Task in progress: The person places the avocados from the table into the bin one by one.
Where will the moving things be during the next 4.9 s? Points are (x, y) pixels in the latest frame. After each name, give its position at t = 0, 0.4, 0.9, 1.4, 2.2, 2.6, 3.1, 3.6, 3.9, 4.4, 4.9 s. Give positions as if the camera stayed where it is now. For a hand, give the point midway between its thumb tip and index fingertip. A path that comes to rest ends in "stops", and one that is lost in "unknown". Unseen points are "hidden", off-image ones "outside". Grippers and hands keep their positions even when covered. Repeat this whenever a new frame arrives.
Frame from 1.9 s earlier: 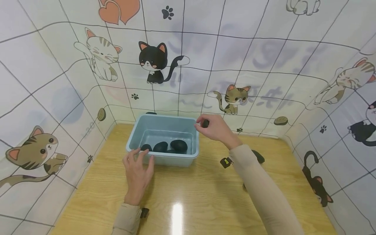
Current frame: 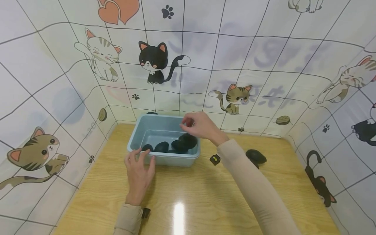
dark avocado: (188, 140) (187, 149) stops
right hand: (184, 126) (188, 127) (192, 128) (195, 130) (197, 132) (198, 135) (202, 136) (202, 139) (204, 141) (204, 143) (206, 146)

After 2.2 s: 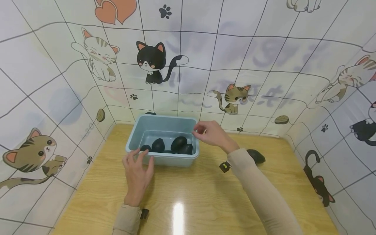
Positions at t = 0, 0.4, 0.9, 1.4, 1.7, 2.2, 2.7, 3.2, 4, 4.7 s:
right hand: (195, 133) (197, 135) (201, 137) (201, 139) (202, 141) (203, 144) (204, 146) (208, 150) (212, 154) (217, 155)

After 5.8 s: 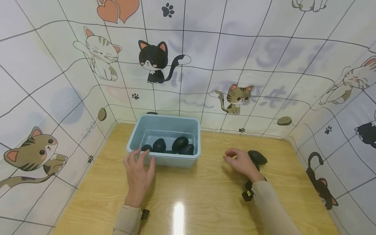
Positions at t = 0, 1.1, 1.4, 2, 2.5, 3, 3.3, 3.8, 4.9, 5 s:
dark avocado: (254, 166) (247, 162) (247, 164) (249, 165) (250, 166) (250, 165) (250, 165) stops
right hand: (226, 156) (242, 156) (244, 159) (247, 165) (249, 165) (249, 165) (249, 165) (249, 164) stops

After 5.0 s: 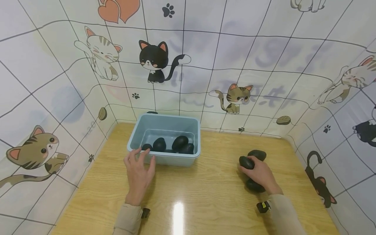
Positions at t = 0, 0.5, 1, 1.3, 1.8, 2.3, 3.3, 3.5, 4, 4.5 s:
dark avocado: (247, 163) (246, 160) (244, 159) (244, 159) (242, 160) (238, 157) (235, 155) (234, 154) stops
right hand: (246, 162) (245, 160) (242, 158) (242, 158) (240, 159) (237, 156) (233, 153) (232, 153) stops

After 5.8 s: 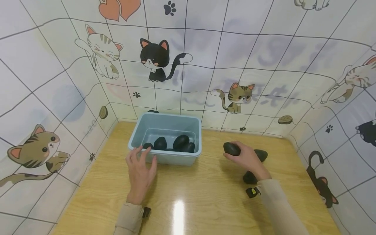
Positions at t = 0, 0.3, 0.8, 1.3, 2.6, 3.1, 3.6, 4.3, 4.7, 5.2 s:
dark avocado: (232, 149) (231, 148) (228, 145) (226, 142) (219, 140) (216, 139) (213, 139) (209, 139) stops
right hand: (230, 148) (228, 147) (225, 144) (224, 141) (216, 140) (213, 139) (210, 140) (206, 140) stops

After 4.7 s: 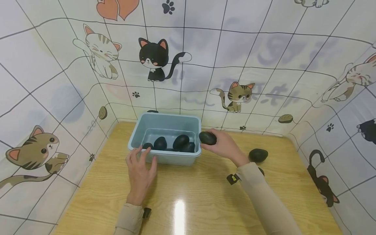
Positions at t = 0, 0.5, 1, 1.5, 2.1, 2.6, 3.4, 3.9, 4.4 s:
dark avocado: (208, 138) (207, 137) (204, 136) (202, 136) (194, 136) (189, 136) (185, 134) (184, 132) (180, 139)
right hand: (204, 139) (203, 139) (200, 137) (198, 137) (191, 138) (187, 138) (181, 136) (181, 132) (186, 137)

